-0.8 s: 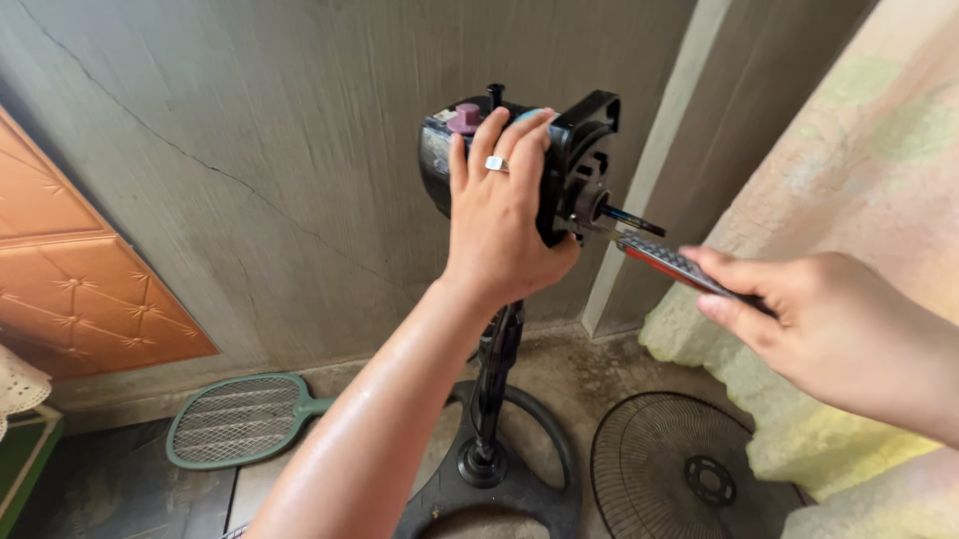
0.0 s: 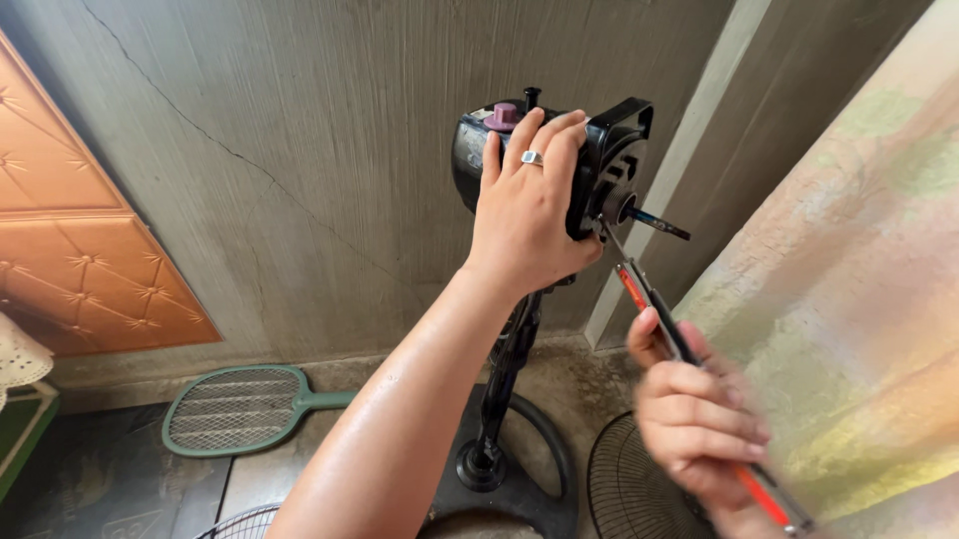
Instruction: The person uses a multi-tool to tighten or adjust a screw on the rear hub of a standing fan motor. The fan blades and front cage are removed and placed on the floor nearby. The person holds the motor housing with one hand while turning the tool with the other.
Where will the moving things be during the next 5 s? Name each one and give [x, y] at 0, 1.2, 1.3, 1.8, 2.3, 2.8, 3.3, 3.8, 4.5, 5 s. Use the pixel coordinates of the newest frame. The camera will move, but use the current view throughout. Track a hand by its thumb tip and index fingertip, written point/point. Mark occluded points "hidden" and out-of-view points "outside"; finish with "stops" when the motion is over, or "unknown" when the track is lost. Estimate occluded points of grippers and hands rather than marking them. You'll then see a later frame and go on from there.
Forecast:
red and silver folding multi-tool: [694, 382] [745, 288] [744, 287] [767, 327] [726, 381] [783, 325] [779, 310] stops
right hand: [684, 331]/[645, 321] [764, 330]/[714, 269] [766, 330]/[714, 267] [719, 285]/[691, 286] [695, 316]/[687, 314] [736, 330]/[716, 280] [731, 320]/[698, 267] [726, 325]/[697, 270] [734, 324]/[699, 267] [736, 322]/[702, 268]

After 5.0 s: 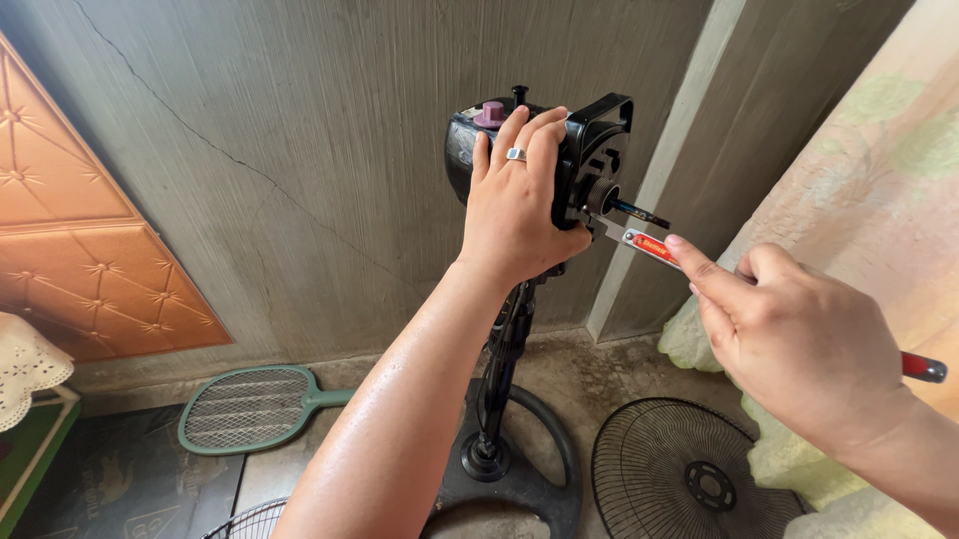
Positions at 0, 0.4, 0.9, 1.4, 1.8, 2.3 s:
red and silver folding multi-tool: [757, 292] [760, 291] [725, 320] [711, 348] [742, 319] [752, 272]
left hand: [580, 230]/[560, 127] [577, 227]/[556, 124] [572, 223]/[555, 122] [589, 231]/[562, 109] [661, 264]/[678, 243] [688, 271]/[687, 219]
right hand: [714, 304]/[681, 251] [706, 306]/[679, 244] [693, 265]/[649, 282] [665, 288]/[637, 285] [667, 276]/[636, 277] [833, 335]/[796, 251]

